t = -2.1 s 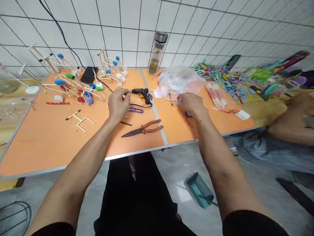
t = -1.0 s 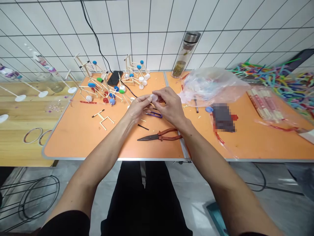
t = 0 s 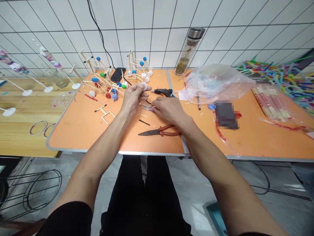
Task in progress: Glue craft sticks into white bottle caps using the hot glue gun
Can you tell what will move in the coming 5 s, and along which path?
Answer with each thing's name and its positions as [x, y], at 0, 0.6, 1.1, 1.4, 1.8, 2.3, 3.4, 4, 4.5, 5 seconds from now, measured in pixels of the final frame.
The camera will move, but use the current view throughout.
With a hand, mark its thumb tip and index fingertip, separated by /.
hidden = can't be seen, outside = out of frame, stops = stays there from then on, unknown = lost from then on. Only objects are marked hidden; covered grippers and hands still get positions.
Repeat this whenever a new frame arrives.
small purple-handled scissors: [150, 108] [149, 112] [147, 107] [148, 105] [153, 102] [157, 96] [153, 91] stops
left hand: [148, 78]/[145, 87] [145, 81]/[144, 84] [141, 80]/[141, 81] [139, 80]/[140, 80] [139, 79]/[139, 75] [138, 81]/[140, 74] [144, 85]/[146, 83] [147, 87]/[149, 86] [149, 87]/[149, 87] [151, 86]/[149, 87]
right hand: [153, 107]/[154, 108] [155, 112]/[155, 112] [154, 113]/[152, 111] [153, 111]/[152, 110] [153, 107]/[154, 106] [153, 101]/[157, 94] [152, 93]/[150, 94] [155, 95]/[153, 92] [155, 95]/[152, 92] [156, 96]/[155, 94]

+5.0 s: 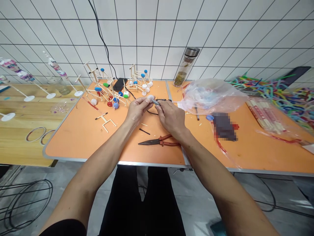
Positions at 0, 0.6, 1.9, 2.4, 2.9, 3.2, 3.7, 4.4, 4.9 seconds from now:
left hand: [153, 97]/[151, 98] [154, 100]/[152, 98] [154, 102]/[154, 105] [154, 101]/[153, 106] stops
right hand: [157, 106]/[155, 104] [154, 105]/[153, 110] [154, 109]/[154, 112] [155, 109]/[153, 111] [155, 110]/[153, 111] [152, 109]/[152, 113] [152, 109]/[153, 113] [154, 109]/[153, 110] [154, 109]/[152, 111]

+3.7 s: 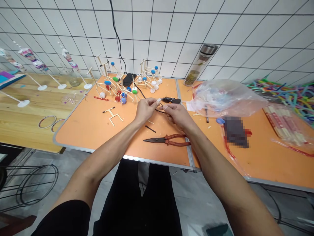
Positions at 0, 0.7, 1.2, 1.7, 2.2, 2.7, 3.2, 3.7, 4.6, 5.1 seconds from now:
small purple-handled scissors: [163, 106] [164, 106] [164, 107] [163, 105] [163, 105] [166, 109] [164, 107] [163, 105] [167, 111] [166, 101]
left hand: [163, 100]/[160, 106] [164, 99]/[160, 105] [166, 99]/[161, 106] [165, 99]/[161, 106] [166, 98]/[162, 104] [166, 99]/[162, 104] [166, 100]/[162, 107] [166, 100]/[163, 104] [165, 98]/[160, 103] [159, 93]/[155, 93]
right hand: [160, 107]/[160, 111] [162, 107]/[160, 108] [162, 107]/[160, 109] [163, 107]/[160, 109] [163, 103]/[159, 110] [163, 102]/[158, 110] [161, 102]/[159, 111] [164, 106]/[163, 103] [163, 97]/[162, 109] [163, 99]/[164, 104]

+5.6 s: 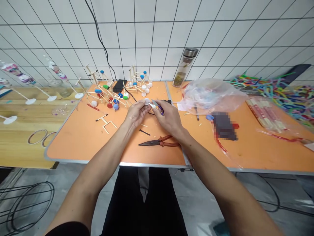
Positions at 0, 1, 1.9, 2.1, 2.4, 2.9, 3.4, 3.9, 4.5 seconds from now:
left hand: [145, 100]/[147, 100] [152, 98]/[150, 102] [152, 100]/[152, 106] [152, 100]/[152, 107] [154, 101]/[152, 108] [153, 101]/[153, 108] [153, 101]/[152, 107] [155, 101]/[154, 107] [155, 100]/[153, 102]
right hand: [154, 109]/[152, 102] [156, 109]/[153, 104] [154, 109]/[150, 110] [152, 106]/[150, 109] [155, 110]/[150, 108] [152, 107]/[153, 110] [155, 111]/[150, 108] [154, 108]/[154, 109] [153, 106]/[152, 110]

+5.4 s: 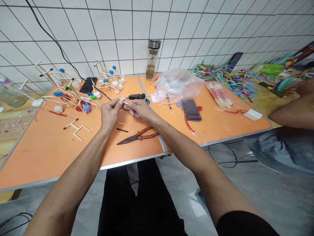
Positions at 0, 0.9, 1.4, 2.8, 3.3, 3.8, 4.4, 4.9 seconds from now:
left hand: [125, 100]/[125, 102] [125, 100]/[125, 104] [125, 99]/[125, 104] [118, 98]/[120, 98] [122, 98]/[122, 98] [123, 98]/[124, 100] [124, 99]/[125, 100] [126, 100]/[127, 104]
right hand: [127, 102]/[126, 110] [128, 106]/[126, 105] [126, 103]/[126, 111] [127, 105]/[128, 104] [128, 103]/[128, 103] [128, 105]/[128, 106] [126, 103]/[127, 111] [129, 107]/[128, 109]

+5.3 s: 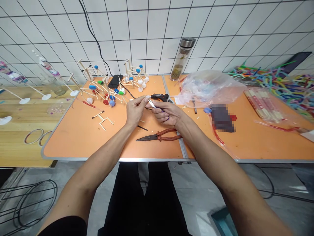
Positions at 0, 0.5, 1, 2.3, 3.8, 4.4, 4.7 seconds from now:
left hand: [150, 97]/[150, 98] [150, 97]/[150, 102] [151, 98]/[150, 103] [142, 95]/[143, 96] [149, 96]/[150, 99] stops
right hand: [149, 104]/[148, 108] [153, 105]/[150, 105] [149, 103]/[152, 111] [151, 104]/[151, 100] [150, 101]/[149, 107] stops

